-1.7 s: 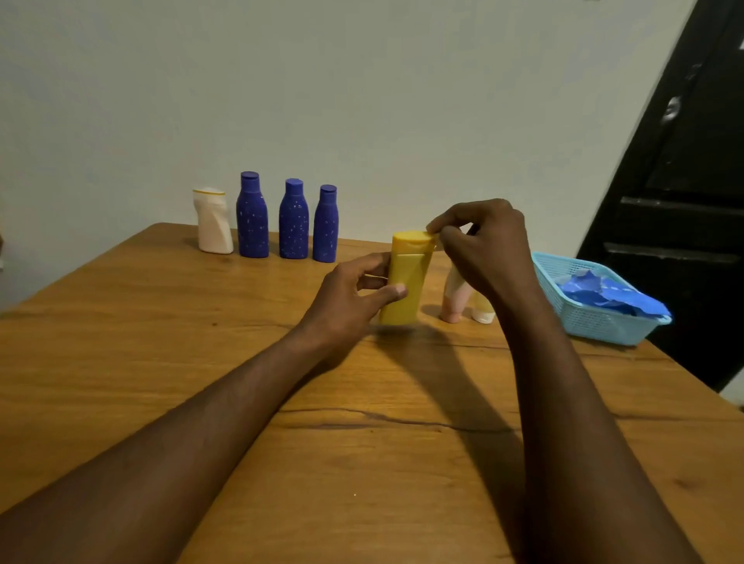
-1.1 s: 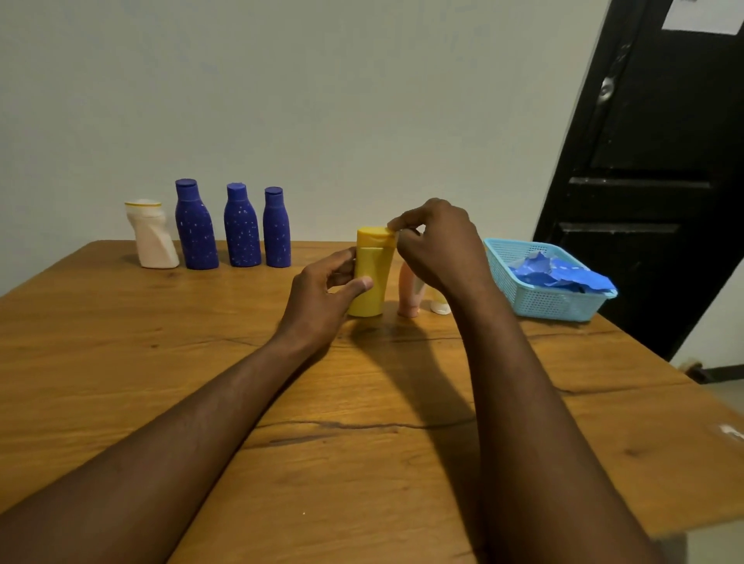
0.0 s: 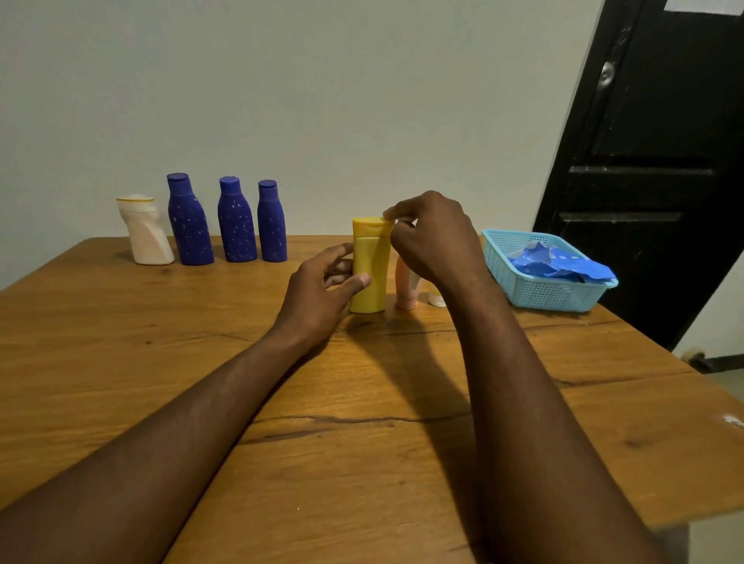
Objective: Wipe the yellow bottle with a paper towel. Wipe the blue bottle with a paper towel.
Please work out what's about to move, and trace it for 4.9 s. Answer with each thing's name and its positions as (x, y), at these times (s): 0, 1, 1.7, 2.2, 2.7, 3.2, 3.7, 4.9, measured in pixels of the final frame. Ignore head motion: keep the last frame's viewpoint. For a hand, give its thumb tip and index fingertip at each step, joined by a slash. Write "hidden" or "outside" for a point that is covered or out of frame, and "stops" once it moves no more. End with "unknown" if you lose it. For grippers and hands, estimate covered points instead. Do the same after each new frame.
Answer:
yellow bottle: (370, 265) (350, 261) stops
white paper towel: hidden (297, 158) (301, 196) (301, 193) (319, 228) (273, 225) (253, 264) (254, 338)
small blue bottle: (272, 222) (272, 222) (273, 219) (267, 223) (264, 268) (269, 288) (263, 287) (261, 282)
left hand: (364, 272)/(350, 235) (283, 205)/(267, 179) (268, 223)/(251, 197) (251, 220)/(232, 196) (255, 227)/(253, 209) (250, 244)/(251, 228) (231, 240)/(231, 219) (235, 243)/(237, 225)
right hand: (400, 220)/(390, 206) (290, 162)/(283, 152) (269, 191)/(261, 180) (264, 186)/(255, 177) (262, 218)/(240, 205) (263, 218)/(263, 205) (272, 277)/(254, 261) (262, 341)/(243, 328)

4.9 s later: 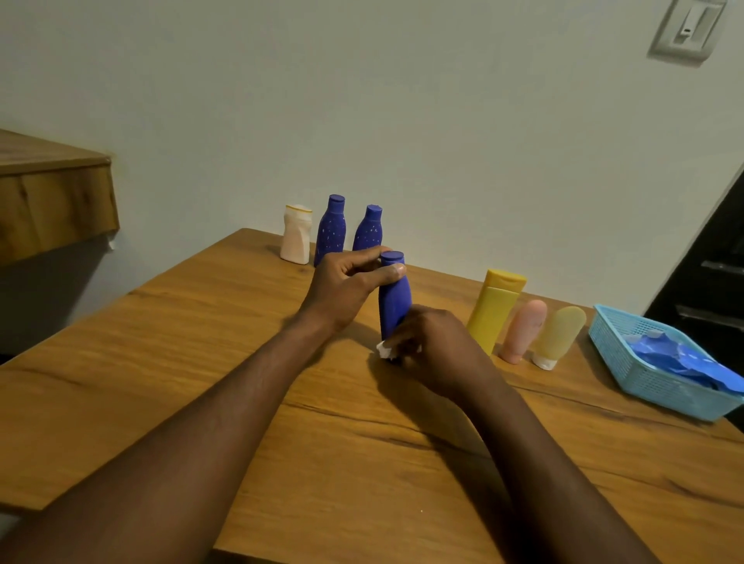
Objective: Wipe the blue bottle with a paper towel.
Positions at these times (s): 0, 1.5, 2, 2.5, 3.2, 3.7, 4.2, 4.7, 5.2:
white paper towel: (386, 350) (406, 336) (408, 335) (402, 336) (408, 309) (415, 303) (377, 346) (384, 307) (409, 286)
small blue bottle: (394, 303) (392, 322) (393, 324) (392, 324) (389, 317) (377, 311) (378, 310) (385, 317) (391, 322)
left hand: (394, 268)/(396, 254) (387, 271)/(395, 273) (391, 274)/(400, 283) (394, 273)/(399, 286) (406, 264)/(407, 251) (394, 262)/(394, 247) (384, 260)/(384, 249) (386, 266)/(386, 253) (386, 273)/(392, 262)
right hand: (392, 355)/(378, 340) (416, 333)/(401, 324) (415, 332)/(403, 324) (413, 330)/(399, 324) (413, 298)/(412, 290) (428, 295)/(416, 285) (379, 344)/(368, 334) (382, 307)/(385, 299) (415, 288)/(418, 275)

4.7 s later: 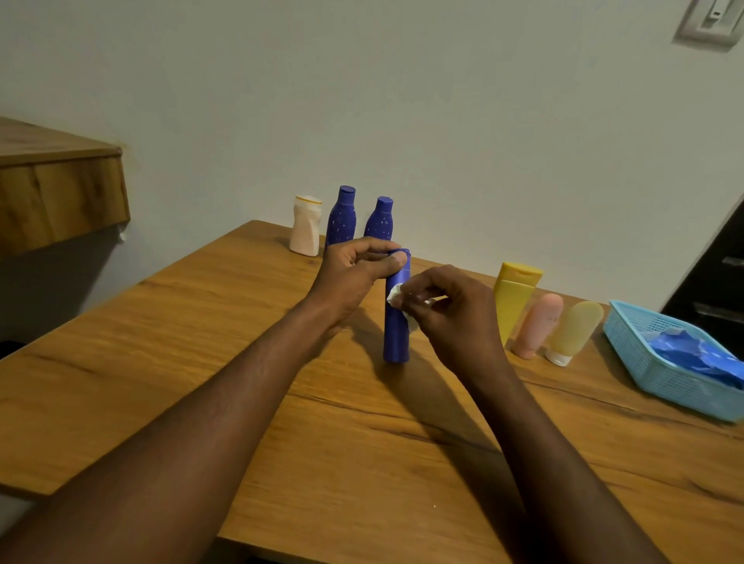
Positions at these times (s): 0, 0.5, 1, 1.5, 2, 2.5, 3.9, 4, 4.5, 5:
white paper towel: (398, 299) (423, 277) (407, 368) (414, 319) (408, 296) (412, 314) (411, 361) (410, 326) (418, 316) (397, 343)
left hand: (399, 257)/(399, 244) (399, 264)/(406, 254) (396, 265)/(403, 254) (394, 269)/(404, 259) (396, 271)/(404, 260) (390, 272)/(398, 259) (384, 267)/(389, 256) (388, 270)/(394, 259) (394, 274)/(398, 263) (398, 276)/(402, 265)
right hand: (396, 299)/(399, 291) (430, 280)/(432, 266) (407, 366)/(400, 355) (415, 316)/(410, 304) (412, 291)/(409, 283) (420, 312)/(415, 305) (422, 347)/(404, 339) (424, 317)/(414, 306) (415, 320)/(408, 303) (402, 345)/(392, 331)

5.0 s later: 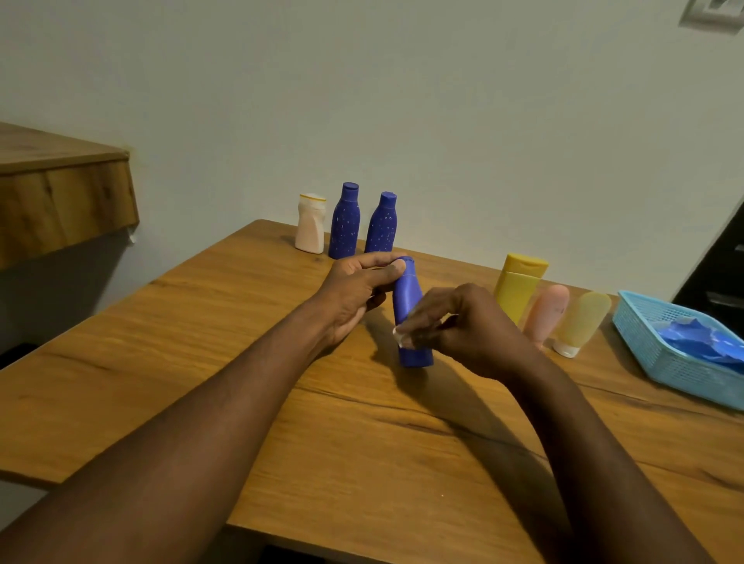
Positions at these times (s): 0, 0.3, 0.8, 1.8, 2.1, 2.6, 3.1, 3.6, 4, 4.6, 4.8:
white paper towel: (401, 336) (413, 312) (418, 345) (426, 316) (435, 280) (399, 325) (418, 287) (398, 303) (395, 310) (411, 289) (385, 356)
small blue bottle: (410, 312) (415, 308) (416, 304) (413, 309) (420, 316) (394, 302) stops
left hand: (401, 270)/(405, 259) (409, 263)/(409, 251) (409, 262)/(407, 252) (411, 267)/(413, 247) (418, 273)/(422, 255) (396, 258)/(402, 242) (422, 259)/(421, 238) (399, 246)/(406, 234) (391, 246)/(406, 236) (403, 250)/(415, 240) (398, 247)/(409, 237)
right hand: (406, 338)/(396, 325) (417, 314)/(410, 302) (422, 348)/(414, 339) (429, 313)/(428, 304) (440, 280)/(437, 269) (405, 326)/(404, 313) (424, 283)/(426, 274) (403, 300)/(406, 293) (402, 311)/(399, 302) (416, 288)/(415, 277) (392, 351)/(384, 342)

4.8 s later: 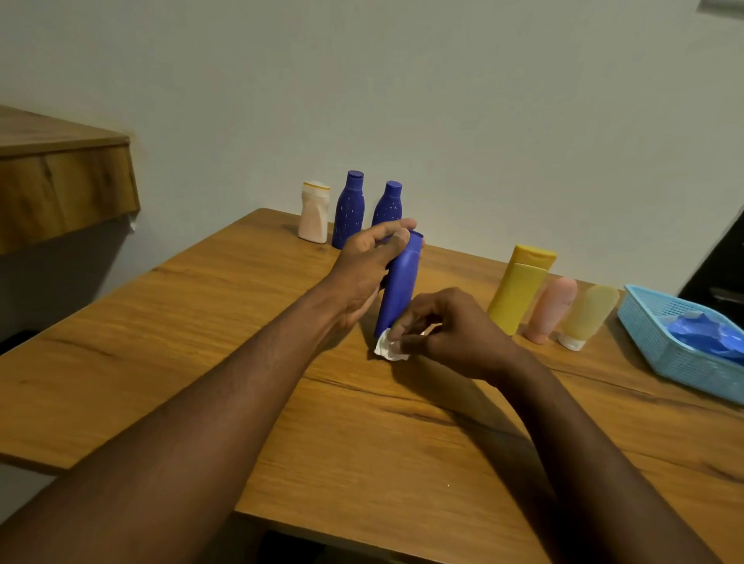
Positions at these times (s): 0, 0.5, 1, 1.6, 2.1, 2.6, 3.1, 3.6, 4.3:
white paper towel: (391, 347) (402, 300) (423, 287) (432, 290) (437, 274) (418, 316) (414, 277) (412, 281) (430, 275)
small blue bottle: (399, 290) (401, 294) (406, 295) (415, 300) (418, 297) (406, 284) (400, 286) (402, 285) (411, 296)
left hand: (405, 236)/(416, 226) (409, 243)/(421, 234) (417, 242)/(420, 230) (424, 245)/(428, 235) (419, 246)/(422, 234) (408, 235)/(407, 221) (418, 238)/(408, 222) (415, 230)/(408, 219) (412, 236)/(415, 230)
right hand: (398, 341)/(389, 332) (411, 302)/(408, 291) (424, 283)/(426, 278) (424, 292)/(416, 283) (446, 279)/(432, 258) (433, 313)/(410, 301) (418, 272)/(425, 256) (419, 273)/(420, 264) (438, 270)/(433, 255)

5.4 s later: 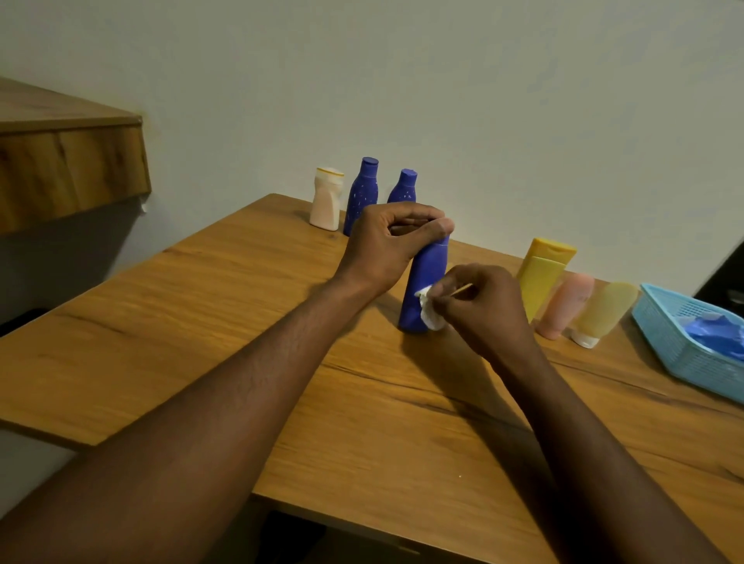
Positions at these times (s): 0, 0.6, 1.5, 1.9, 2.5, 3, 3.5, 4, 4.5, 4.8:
white paper towel: (430, 307) (416, 319) (427, 289) (424, 279) (441, 296) (436, 308) (443, 302) (453, 277) (470, 305) (479, 345)
small blue bottle: (425, 280) (422, 277) (423, 276) (423, 279) (426, 279) (426, 278) (429, 279) (428, 276) (447, 276) (456, 273)
left hand: (439, 227)/(435, 213) (436, 223)/(430, 211) (440, 224)/(436, 209) (443, 226)/(439, 210) (443, 228)/(442, 215) (445, 233)/(443, 216) (447, 235)/(446, 215) (443, 244)/(437, 211) (463, 247)/(450, 213) (472, 246)/(459, 212)
right hand: (431, 295)/(430, 293) (421, 313)/(410, 301) (433, 282)/(430, 271) (437, 270)/(432, 261) (449, 280)/(447, 277) (460, 265)/(440, 271) (469, 254)/(439, 265) (455, 272)/(458, 262) (485, 259)/(481, 239) (486, 298)/(487, 270)

